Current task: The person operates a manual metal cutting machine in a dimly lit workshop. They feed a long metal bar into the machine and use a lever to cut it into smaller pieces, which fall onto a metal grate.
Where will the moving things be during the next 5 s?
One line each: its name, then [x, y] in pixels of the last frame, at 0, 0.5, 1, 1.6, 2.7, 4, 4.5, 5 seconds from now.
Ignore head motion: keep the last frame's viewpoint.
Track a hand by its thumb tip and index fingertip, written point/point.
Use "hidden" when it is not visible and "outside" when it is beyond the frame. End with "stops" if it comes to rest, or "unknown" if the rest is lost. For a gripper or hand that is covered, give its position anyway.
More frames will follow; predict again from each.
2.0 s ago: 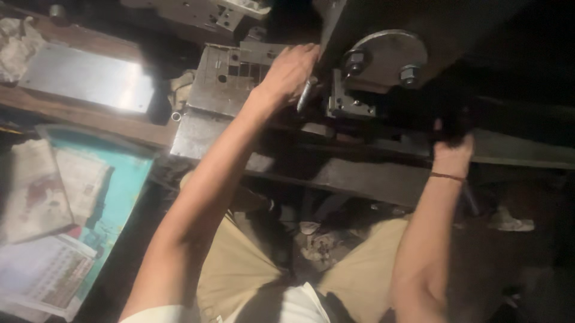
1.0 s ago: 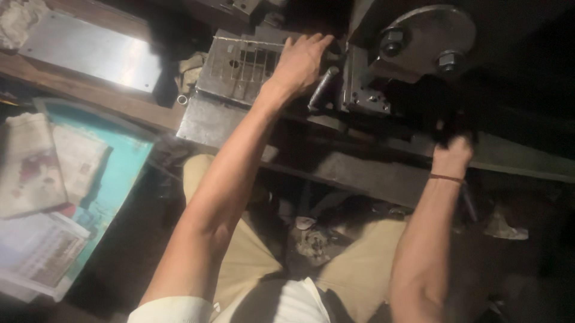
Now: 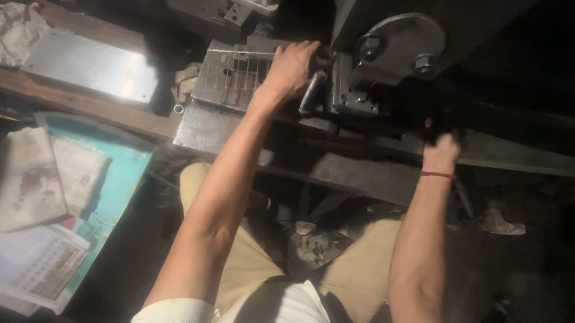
ladder-like metal wire grate: [243, 74] [245, 71] [246, 67] [242, 70] [243, 74] [242, 70] [236, 61] [236, 67]
dark machine lever handle: [442, 127] [444, 127] [456, 133] [451, 131] [448, 130] [450, 129] [459, 135] [459, 133]
left hand: [311, 70]/[314, 41] [309, 65]/[317, 39] [317, 57]/[322, 32] [308, 61]/[320, 36] [305, 58]/[319, 35] [305, 55]/[321, 33] [321, 70]/[326, 40] [307, 61]/[323, 35]
right hand: [452, 112]/[452, 106] [460, 122]/[455, 110] [474, 125]/[468, 107] [461, 116]/[461, 107] [458, 114]/[456, 107] [467, 119]/[460, 102] [481, 123]/[473, 108] [478, 121]/[469, 105]

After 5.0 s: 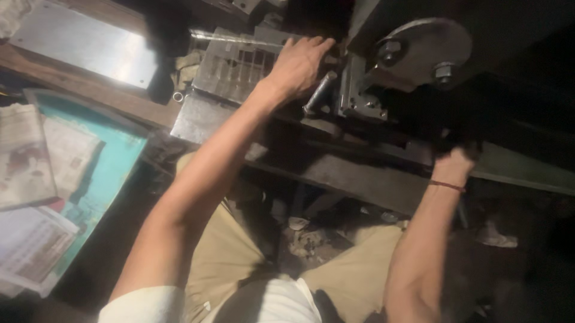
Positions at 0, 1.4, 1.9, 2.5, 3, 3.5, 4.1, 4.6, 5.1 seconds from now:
left hand: [312, 59]/[329, 33] [312, 57]/[327, 33] [316, 58]/[329, 34] [329, 60]/[332, 30] [325, 68]/[330, 40] [311, 65]/[325, 40] [314, 59]/[326, 39] [315, 65]/[326, 41] [331, 65]/[330, 35]
right hand: [480, 129]/[472, 111] [472, 126]/[467, 110] [477, 128]/[470, 110] [492, 128]/[482, 109] [480, 130]/[472, 111] [471, 123]/[467, 112] [470, 127]/[466, 110] [473, 127]/[468, 110] [479, 132]/[474, 114]

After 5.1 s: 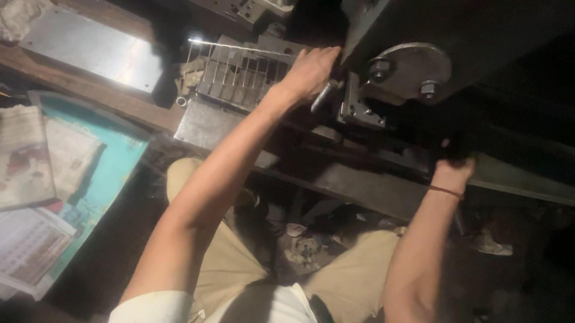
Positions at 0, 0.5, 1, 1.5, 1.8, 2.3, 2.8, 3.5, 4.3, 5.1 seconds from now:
dark machine lever handle: [459, 150] [456, 149] [452, 149] [450, 145] [449, 144] [452, 145] [451, 138] [445, 138] [443, 139] [445, 145]
left hand: [336, 76]/[336, 46] [321, 72]/[335, 48] [316, 71]/[331, 46] [316, 70]/[331, 45] [313, 69]/[328, 46] [334, 79]/[334, 49] [345, 81]/[351, 45] [325, 78]/[330, 42] [333, 81]/[327, 42] [323, 73]/[325, 46]
right hand: [477, 144]/[473, 126] [470, 139]/[464, 127] [468, 134]/[466, 124] [464, 134]/[463, 124] [467, 136]/[464, 123] [474, 135]/[470, 119] [468, 131]/[464, 117] [458, 123]/[451, 116] [448, 125]/[446, 116] [454, 135]/[451, 126]

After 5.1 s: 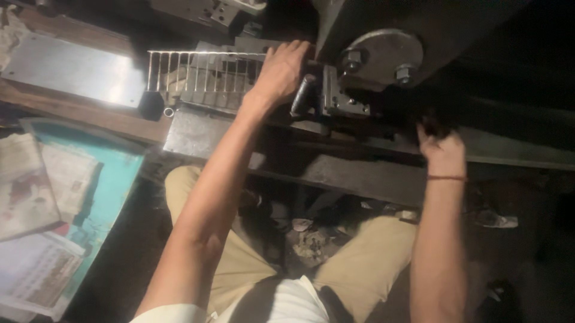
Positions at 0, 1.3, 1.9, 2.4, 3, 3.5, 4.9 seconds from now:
ladder-like metal wire grate: [211, 75] [203, 74] [207, 79] [209, 74] [194, 63] [201, 72] [205, 76]
dark machine lever handle: [438, 127] [442, 128] [439, 126] [443, 129] [453, 133] [459, 133] [449, 128]
left hand: [305, 69]/[304, 41] [293, 68]/[305, 39] [299, 72]/[304, 40] [297, 68]/[308, 39] [305, 59]/[312, 36] [305, 60]/[314, 37] [302, 66]/[313, 37]
right hand: [445, 116]/[441, 107] [459, 118]/[452, 102] [456, 118]/[450, 102] [460, 121]/[453, 104] [461, 112]/[455, 101] [483, 119]/[472, 102] [463, 117]/[458, 105]

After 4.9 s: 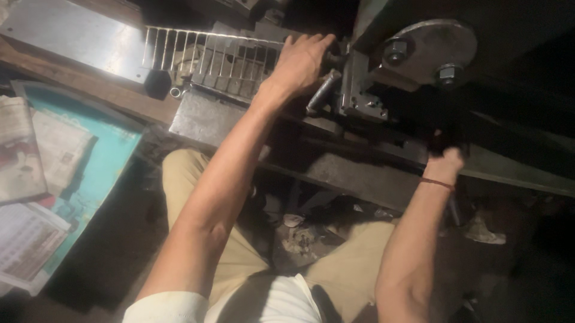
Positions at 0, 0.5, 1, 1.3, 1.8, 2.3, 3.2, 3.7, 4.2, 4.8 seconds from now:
dark machine lever handle: [450, 141] [451, 143] [462, 146] [462, 146] [454, 145] [450, 142] [452, 144] [459, 145] [462, 147] [452, 142]
left hand: [316, 60]/[331, 32] [324, 68]/[330, 36] [331, 65]/[333, 31] [312, 56]/[330, 33] [314, 58]/[330, 35] [314, 60]/[328, 34] [320, 57]/[334, 31] [323, 63]/[330, 31] [318, 57]/[333, 36] [317, 59]/[331, 34]
right hand: [465, 131]/[461, 119] [472, 133]/[467, 116] [480, 131]/[475, 117] [485, 134]/[478, 116] [474, 128]/[466, 113] [468, 125]/[463, 112] [469, 133]/[464, 117] [477, 136]/[472, 124] [484, 130]/[475, 112] [475, 132]/[467, 110]

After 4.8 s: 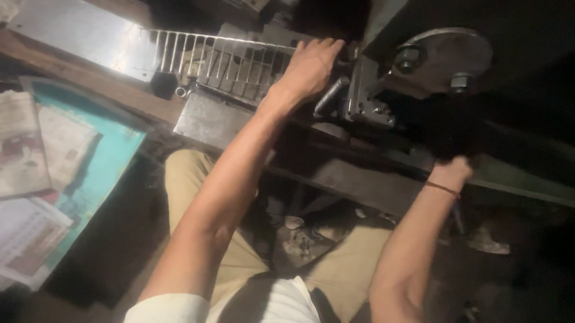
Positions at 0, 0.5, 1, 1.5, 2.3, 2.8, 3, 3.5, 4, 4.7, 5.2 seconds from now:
ladder-like metal wire grate: [223, 61] [222, 64] [221, 59] [210, 53] [219, 61] [214, 60] [221, 64] [213, 59] [214, 55] [209, 53] [208, 52]
left hand: [325, 63]/[340, 39] [321, 60]/[339, 39] [320, 60]/[341, 38] [338, 79]/[341, 42] [324, 62]/[337, 37] [318, 63]/[335, 37] [321, 63]/[335, 37] [321, 62]/[335, 37] [318, 61]/[336, 35] [323, 63]/[341, 36] [328, 65]/[341, 37]
right hand: [482, 140]/[474, 118] [475, 137]/[470, 117] [476, 142]/[471, 123] [478, 138]/[475, 121] [479, 138]/[471, 120] [478, 136]/[473, 118] [476, 133]/[472, 117] [467, 133]/[464, 120] [476, 139]/[470, 119] [485, 136]/[479, 119] [482, 137]/[475, 117]

